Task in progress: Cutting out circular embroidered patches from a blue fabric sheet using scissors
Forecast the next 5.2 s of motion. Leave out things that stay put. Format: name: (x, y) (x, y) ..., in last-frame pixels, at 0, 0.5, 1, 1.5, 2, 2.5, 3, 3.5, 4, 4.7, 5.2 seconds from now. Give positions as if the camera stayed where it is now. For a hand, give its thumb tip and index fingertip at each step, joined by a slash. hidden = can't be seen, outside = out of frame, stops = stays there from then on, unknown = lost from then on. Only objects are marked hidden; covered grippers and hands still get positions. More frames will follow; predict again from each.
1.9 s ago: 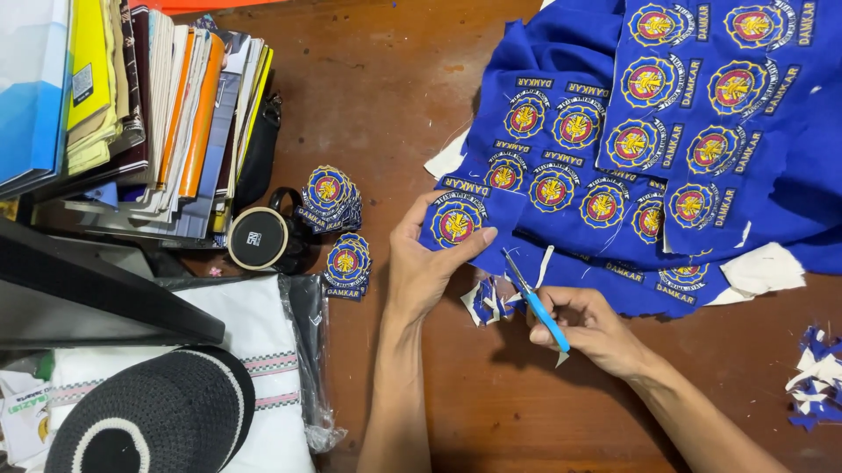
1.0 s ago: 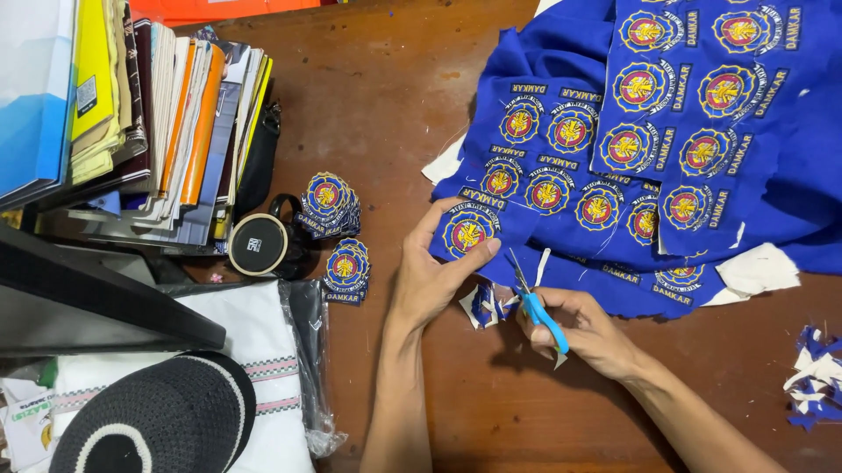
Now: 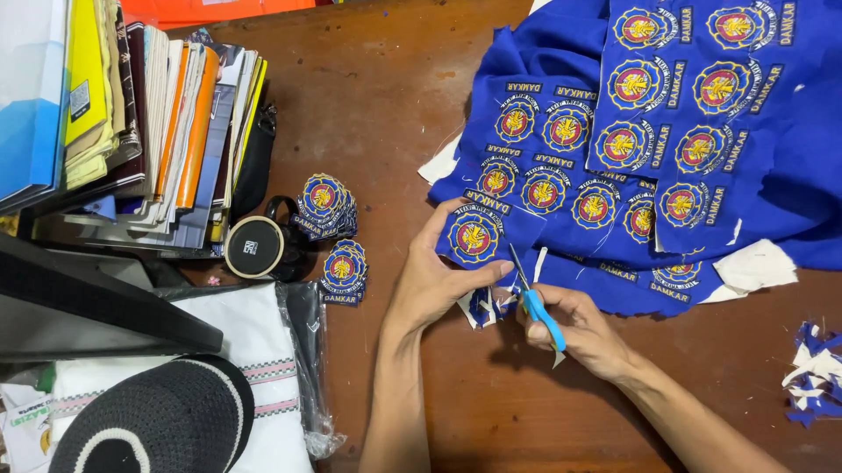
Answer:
blue-handled scissors: (533, 300) (532, 297) (529, 297) (530, 294) (535, 295) (529, 289) (529, 282) (511, 276) (502, 291) (478, 283) (482, 282)
blue embroidered patch piece: (475, 236) (476, 231) (456, 221) (464, 224) (482, 236) (480, 228) (462, 219) (438, 216) (431, 226) (404, 220) (430, 222)
left hand: (511, 273)/(478, 201) (508, 255)/(476, 201) (494, 238)/(462, 195) (500, 244)/(468, 197) (515, 262)/(486, 208) (512, 251)/(480, 201) (495, 238)/(468, 200) (465, 230)/(438, 194) (460, 245)/(437, 197) (432, 236)/(406, 196) (459, 245)/(433, 193)
right hand: (523, 327)/(532, 327) (523, 326)/(530, 331) (522, 327)/(542, 331) (522, 325)/(543, 329) (529, 325)/(535, 330) (516, 318)/(526, 318) (521, 316)/(535, 319) (502, 312)/(523, 299) (495, 343)/(513, 326) (480, 316)/(491, 316) (471, 317)/(475, 313)

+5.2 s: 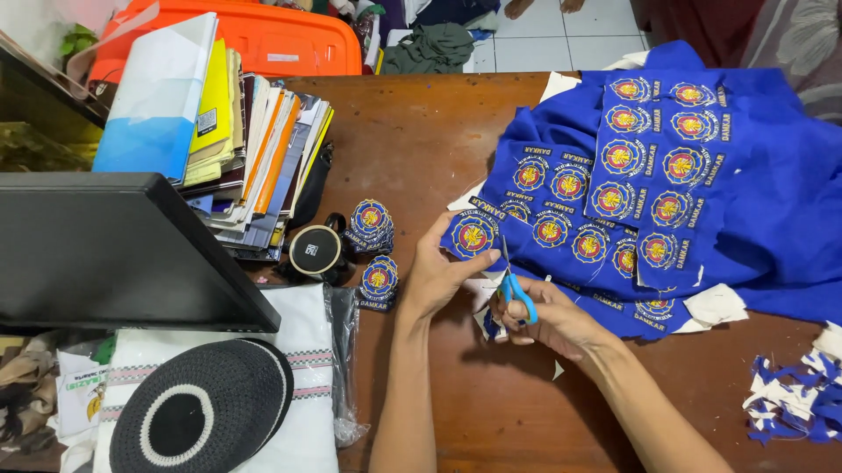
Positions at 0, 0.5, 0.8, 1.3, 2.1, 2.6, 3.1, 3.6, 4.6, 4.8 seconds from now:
blue-handled scissors: (510, 282) (520, 270) (533, 273) (525, 284) (518, 280) (521, 280) (526, 282) (522, 290) stops
blue embroidered patch piece: (474, 235) (482, 225) (490, 232) (471, 232) (476, 231) (484, 239) (489, 243) (482, 253) (488, 259) (486, 260)
left hand: (496, 252)/(476, 215) (511, 242)/(486, 206) (513, 245)/(491, 214) (492, 242)/(470, 216) (500, 243)/(478, 214) (508, 250)/(484, 223) (512, 254)/(489, 231) (498, 247)/(488, 255) (504, 251)/(494, 261) (501, 252)/(492, 262)
right hand: (502, 306)/(502, 308) (509, 293)/(520, 303) (522, 293)/(529, 304) (517, 310)/(536, 318) (504, 306)/(522, 311) (506, 305)/(523, 307) (515, 302)/(522, 307) (506, 311)/(512, 312) (516, 313)/(511, 308) (512, 312)/(518, 311)

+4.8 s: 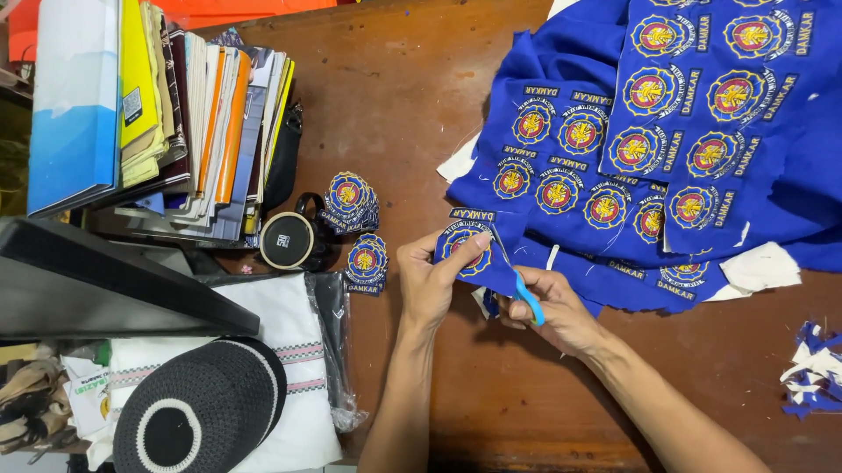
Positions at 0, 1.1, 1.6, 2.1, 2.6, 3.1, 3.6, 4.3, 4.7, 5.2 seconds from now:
blue embroidered patch piece: (470, 250) (469, 249) (477, 251) (476, 253) (477, 254) (474, 255) (478, 261) (474, 259) (474, 266) (472, 272)
left hand: (487, 240)/(477, 252) (484, 240)/(475, 254) (491, 243)/(484, 256) (492, 242)/(483, 255) (497, 242)/(485, 259) (495, 243)/(481, 261) (497, 252)/(481, 268) (490, 252)/(479, 263) (485, 249)/(479, 252) (482, 257)/(474, 261)
right hand: (502, 310)/(511, 305) (514, 310)/(505, 305) (515, 308)/(510, 305) (513, 311)/(509, 306) (510, 314)/(518, 307) (513, 312)/(515, 308) (512, 316)/(510, 309) (512, 321)/(523, 313) stops

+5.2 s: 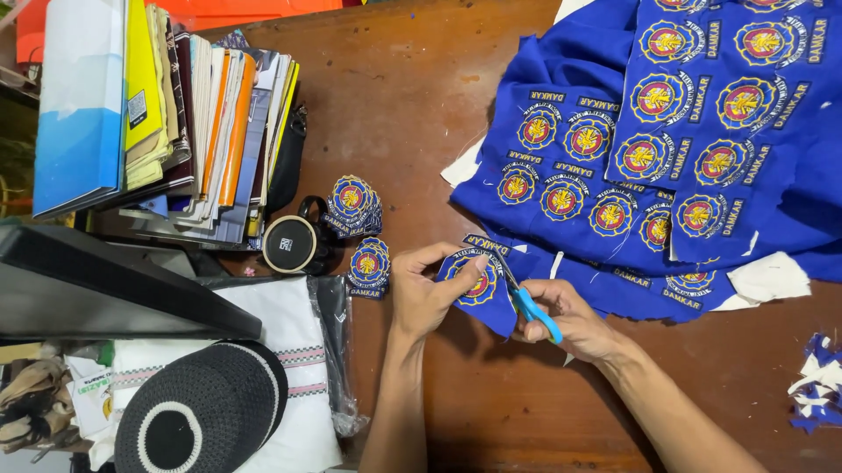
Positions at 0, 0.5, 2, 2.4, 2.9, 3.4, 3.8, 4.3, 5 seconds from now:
right hand: (514, 334)/(522, 323) (508, 336)/(528, 324) (514, 339)/(524, 328) (510, 339)/(528, 325) (508, 338)/(528, 327) (520, 349)/(510, 338) (524, 345)/(514, 333) (521, 340)/(514, 320) (512, 338)/(508, 325)

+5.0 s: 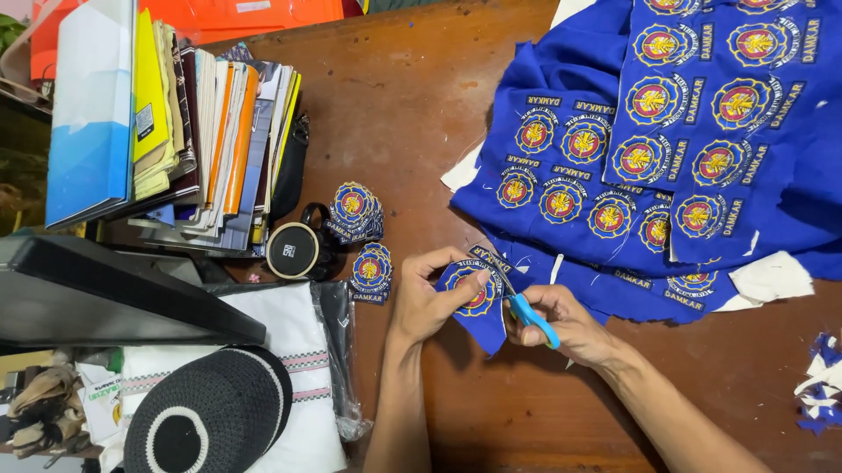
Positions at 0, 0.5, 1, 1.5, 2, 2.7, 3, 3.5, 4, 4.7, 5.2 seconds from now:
blue-handled scissors: (520, 305) (515, 317) (514, 301) (536, 292) (506, 288) (503, 296) (505, 296) (507, 297) (510, 295) (514, 296) (519, 297)
blue embroidered patch piece: (474, 289) (456, 276) (452, 261) (448, 254) (447, 255) (451, 257) (451, 260) (454, 260) (457, 260) (462, 260) (467, 262)
left hand: (488, 277)/(480, 279) (467, 260)/(463, 264) (465, 251)/(458, 245) (471, 252)/(453, 232) (469, 250)/(453, 234) (474, 253)/(455, 234) (475, 254)/(455, 236) (477, 254)/(457, 237) (479, 252)/(459, 235) (484, 250)/(463, 235) (490, 254)/(469, 234)
right hand: (510, 340)/(507, 326) (510, 357)/(503, 344) (504, 335)/(526, 313) (508, 328)/(519, 304) (509, 317)/(513, 300) (492, 331)/(501, 321) (493, 328)/(503, 318) stops

